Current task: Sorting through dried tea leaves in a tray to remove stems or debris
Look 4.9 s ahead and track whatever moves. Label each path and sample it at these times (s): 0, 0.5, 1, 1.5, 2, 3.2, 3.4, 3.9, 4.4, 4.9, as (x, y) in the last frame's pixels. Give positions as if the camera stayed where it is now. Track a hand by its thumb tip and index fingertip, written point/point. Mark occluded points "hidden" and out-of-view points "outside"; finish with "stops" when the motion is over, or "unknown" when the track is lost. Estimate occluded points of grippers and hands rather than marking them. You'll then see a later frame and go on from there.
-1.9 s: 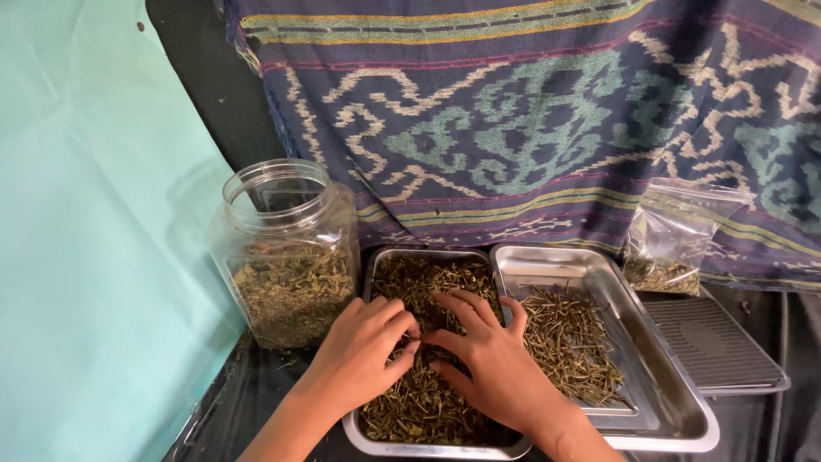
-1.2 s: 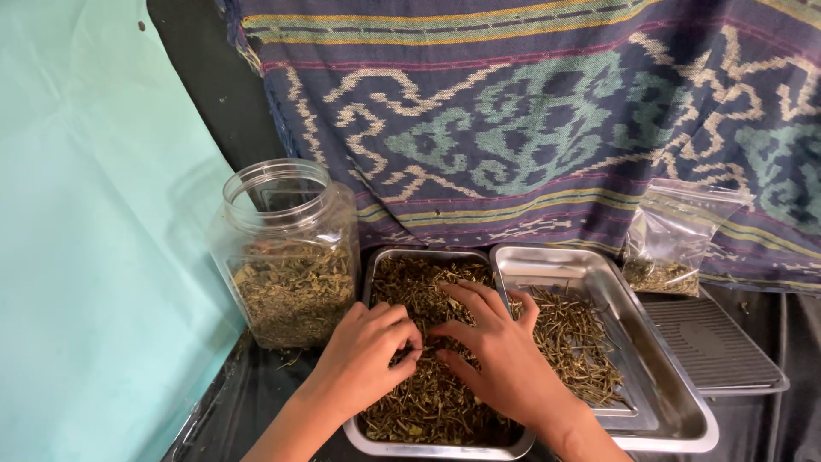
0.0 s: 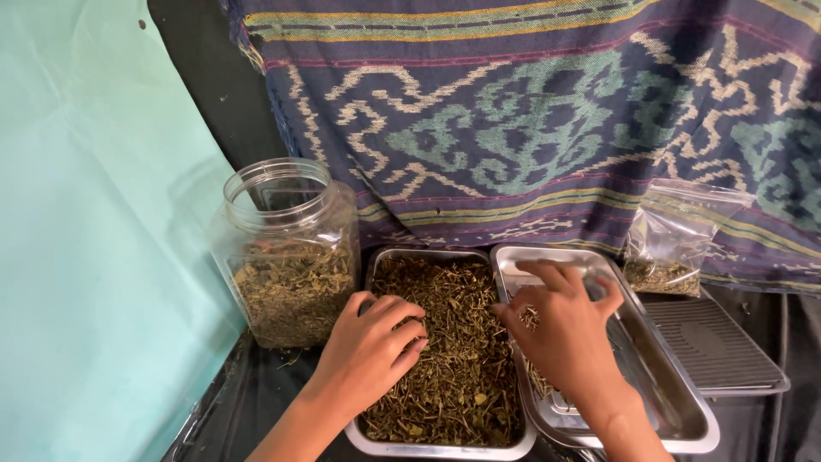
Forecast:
left hand: (423, 339)/(423, 335) (425, 342)/(423, 334) (415, 365)/(412, 351) (417, 337)/(415, 334) (428, 344)/(427, 337) (430, 339)/(428, 321) (434, 340)/(432, 312) (426, 335)/(428, 329) (415, 301)/(418, 290) (267, 184)/(271, 182)
right hand: (495, 313)/(508, 322) (449, 362)/(450, 352) (466, 328)/(472, 326) (519, 307)/(527, 322) (454, 340)/(456, 338) (456, 329)/(449, 324) (449, 339)/(444, 333) (444, 342)/(443, 331) stops

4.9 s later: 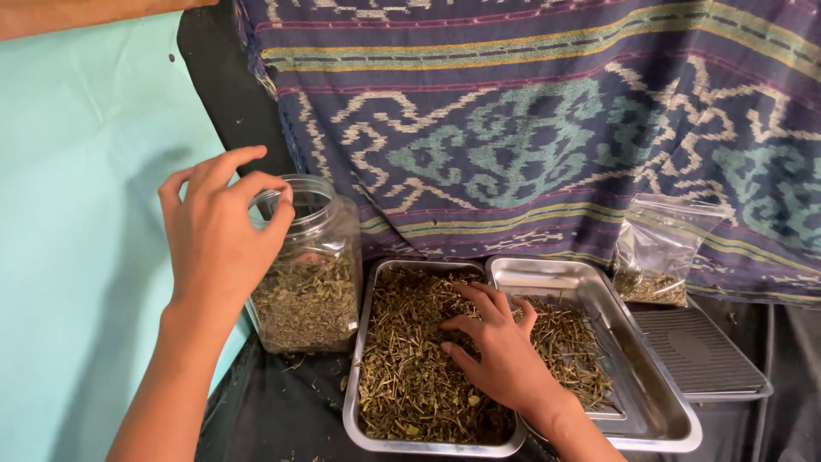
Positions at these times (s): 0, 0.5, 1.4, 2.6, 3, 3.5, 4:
left hand: (280, 199)/(284, 196) (410, 340)/(393, 319) (433, 324)/(433, 317) (421, 320)/(424, 311) (420, 318)/(420, 314) (446, 289)/(448, 278) (420, 322)/(424, 310)
right hand: (444, 349)/(443, 331) (442, 350)/(443, 333) (447, 326)/(446, 315) (471, 309)/(473, 294) (433, 303)/(431, 289) (457, 300)/(458, 296) (524, 313)/(527, 317)

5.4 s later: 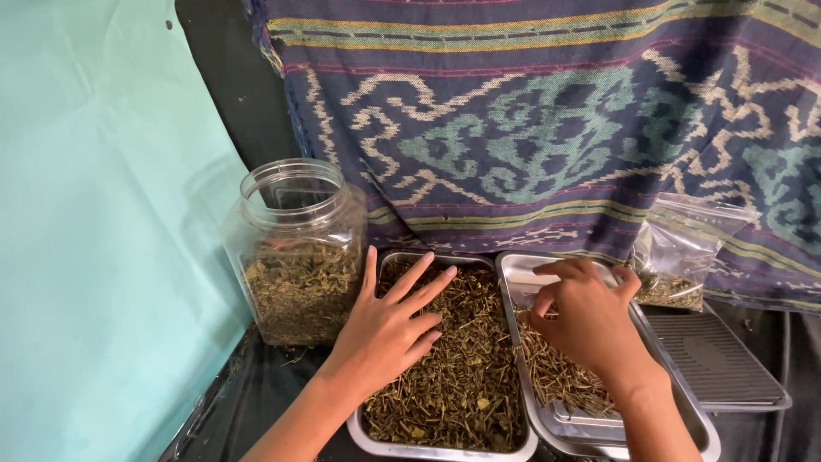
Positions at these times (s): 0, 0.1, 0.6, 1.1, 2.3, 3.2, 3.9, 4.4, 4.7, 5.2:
left hand: (436, 332)/(440, 325) (437, 335)/(441, 328) (433, 334)/(431, 329) (420, 324)/(422, 304) (443, 328)/(446, 322) (436, 333)/(436, 324) (436, 329)/(433, 327) (435, 331)/(431, 329) (470, 355)/(468, 329) (454, 335)/(451, 333)
right hand: (527, 319)/(535, 329) (522, 327)/(536, 332) (477, 332)/(471, 319) (471, 329)/(471, 318) (458, 342)/(457, 328) (475, 355)/(483, 353) (477, 374)/(493, 371) (477, 396)/(482, 396) (476, 327)/(471, 332) (464, 337)/(457, 337)

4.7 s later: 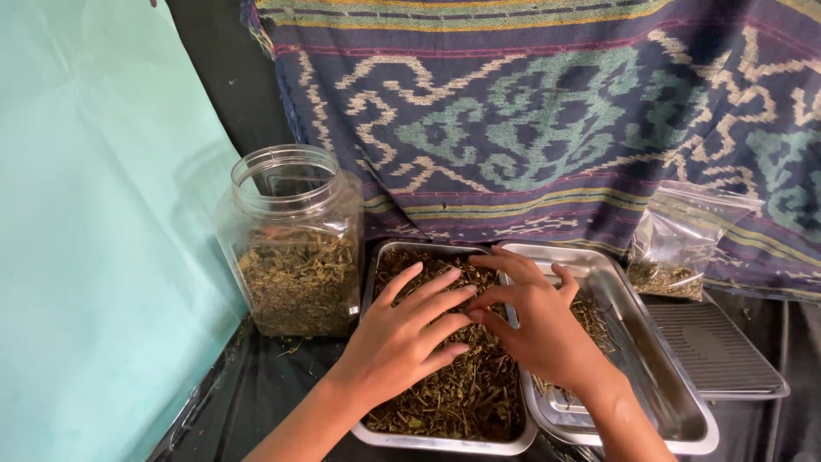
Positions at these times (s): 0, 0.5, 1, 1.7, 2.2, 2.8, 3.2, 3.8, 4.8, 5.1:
yellow-green dried leaf: (481, 397) (482, 404) (482, 412) (447, 304) (447, 308) (440, 293) (282, 149) hidden hidden hidden
left hand: (468, 346)/(466, 320) (452, 326)/(449, 324) (434, 312)/(427, 308) (444, 314)/(440, 306) (451, 317)/(444, 301) (436, 296)/(434, 283) (281, 161)/(272, 155) (317, 192)/(325, 189) (441, 366)/(422, 293) (443, 349)/(447, 310)
right hand: (475, 317)/(469, 323) (462, 327)/(455, 328) (495, 422)/(481, 409) (455, 310)/(452, 307) (452, 311)/(454, 304) (466, 299)/(462, 293) (464, 306)/(458, 296) (466, 303)/(459, 296) (464, 313)/(461, 299) (453, 355)/(457, 309)

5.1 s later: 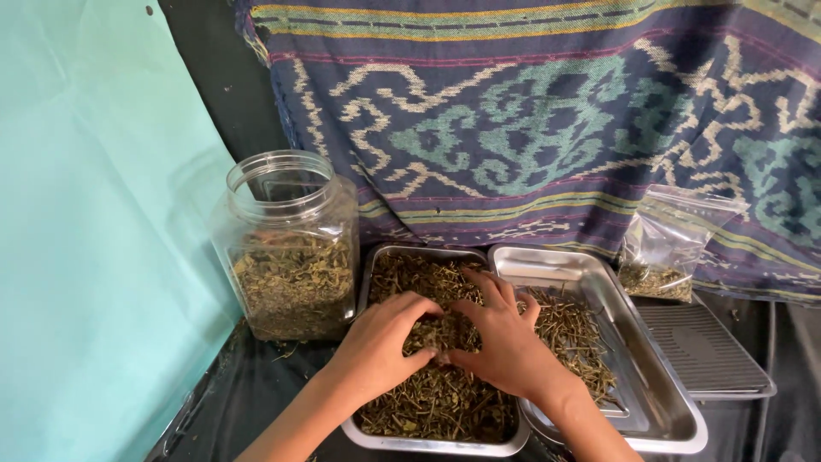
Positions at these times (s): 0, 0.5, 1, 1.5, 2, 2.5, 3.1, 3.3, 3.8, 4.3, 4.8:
small dried tea sprig: hidden hidden hidden (440, 318) (437, 317) (515, 303) hidden hidden hidden hidden hidden
left hand: (436, 352)/(440, 314) (419, 324)/(423, 312) (414, 319)/(420, 307) (438, 336)/(428, 318) (432, 328)/(430, 321) (429, 333)/(425, 336) (428, 329)/(421, 332) (428, 331)/(419, 333) (428, 332)/(428, 323) stops
right hand: (447, 359)/(450, 312) (450, 321)/(452, 321) (448, 333)/(450, 330) (445, 317)/(447, 316) (451, 320)/(445, 316) (521, 309)/(522, 307) (442, 348)/(448, 343) (441, 352)/(445, 345) (466, 307)/(466, 303) (450, 347)/(457, 333) (453, 323)/(466, 322)

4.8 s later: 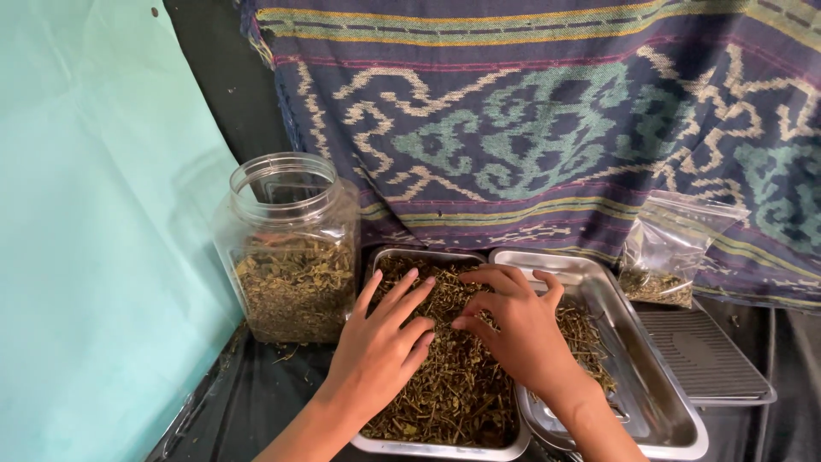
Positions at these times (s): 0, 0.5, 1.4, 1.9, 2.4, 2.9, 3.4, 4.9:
left hand: (432, 335)/(429, 329) (435, 333)/(432, 328) (427, 329)/(429, 317) (415, 318)/(427, 286) (419, 319)/(428, 288) (420, 319)/(427, 292) (425, 322)/(429, 304) (426, 341)/(425, 337)
right hand: (454, 325)/(467, 324) (442, 331)/(446, 332) (470, 340)/(475, 337) (427, 345)/(413, 318) (437, 337)/(437, 334) (448, 330)/(445, 326) (432, 354)/(431, 344) (513, 305)/(507, 304)

